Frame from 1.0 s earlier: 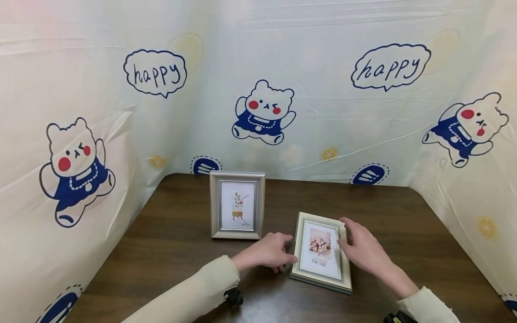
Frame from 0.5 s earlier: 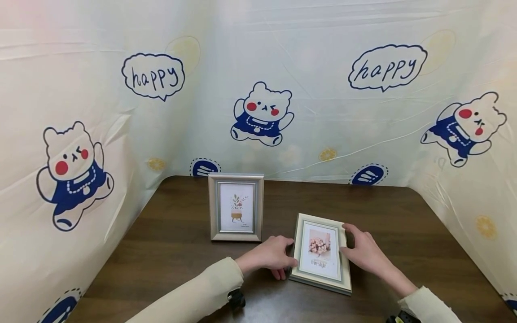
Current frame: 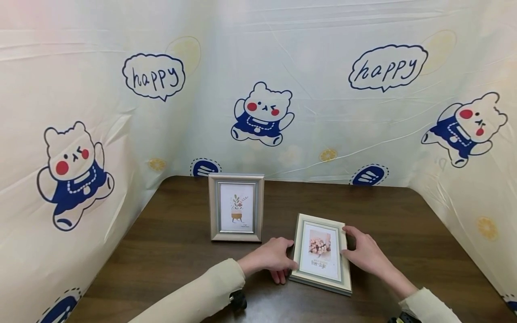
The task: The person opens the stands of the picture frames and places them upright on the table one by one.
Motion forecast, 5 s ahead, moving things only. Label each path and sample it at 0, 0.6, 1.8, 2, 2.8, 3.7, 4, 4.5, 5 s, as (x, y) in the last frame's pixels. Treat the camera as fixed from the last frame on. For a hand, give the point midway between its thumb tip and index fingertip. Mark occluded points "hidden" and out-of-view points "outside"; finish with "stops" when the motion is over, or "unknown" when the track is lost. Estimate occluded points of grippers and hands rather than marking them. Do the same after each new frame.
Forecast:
cream picture frame with pink flower photo: (321, 252) (321, 251) (322, 250) (322, 251) (321, 249) (322, 245) (323, 243) (325, 242) (326, 239)
left hand: (290, 257) (290, 253) (289, 253) (289, 252) (290, 251) (290, 245) (292, 242) (294, 241) (296, 239)

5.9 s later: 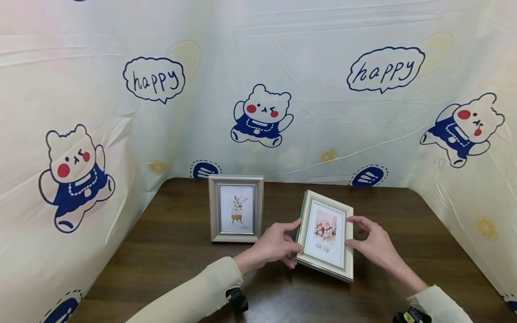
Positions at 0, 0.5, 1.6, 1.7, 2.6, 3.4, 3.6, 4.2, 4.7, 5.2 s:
cream picture frame with pink flower photo: (326, 234) (325, 233) (325, 230) (324, 230) (324, 229) (323, 227) (323, 226) stops
left hand: (296, 235) (296, 234) (295, 232) (296, 232) (295, 230) (297, 228) (297, 228) (298, 226) stops
right hand: (339, 231) (339, 231) (338, 227) (338, 227) (337, 225) (337, 222) stops

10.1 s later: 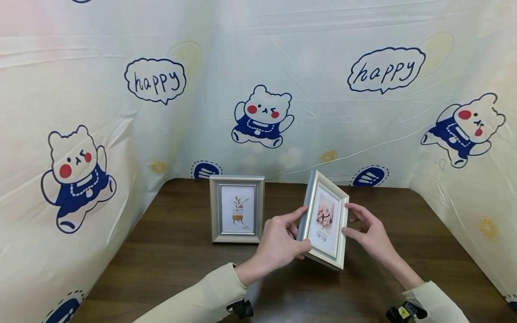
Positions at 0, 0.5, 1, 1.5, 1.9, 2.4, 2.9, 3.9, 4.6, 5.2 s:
cream picture frame with pink flower photo: (324, 219) (321, 217) (321, 215) (322, 217) (323, 218) (320, 214) (318, 210) stops
right hand: (337, 216) (344, 209) (336, 203) (325, 189) (317, 185) (315, 182) (315, 181) (317, 174) stops

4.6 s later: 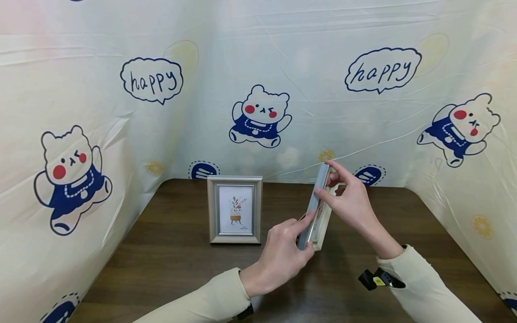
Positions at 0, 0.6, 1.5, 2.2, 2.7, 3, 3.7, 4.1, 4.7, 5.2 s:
left hand: (307, 227) (308, 229) (313, 231) (317, 234) (318, 235) (318, 234) (319, 235) (322, 237) (324, 238) (299, 208)

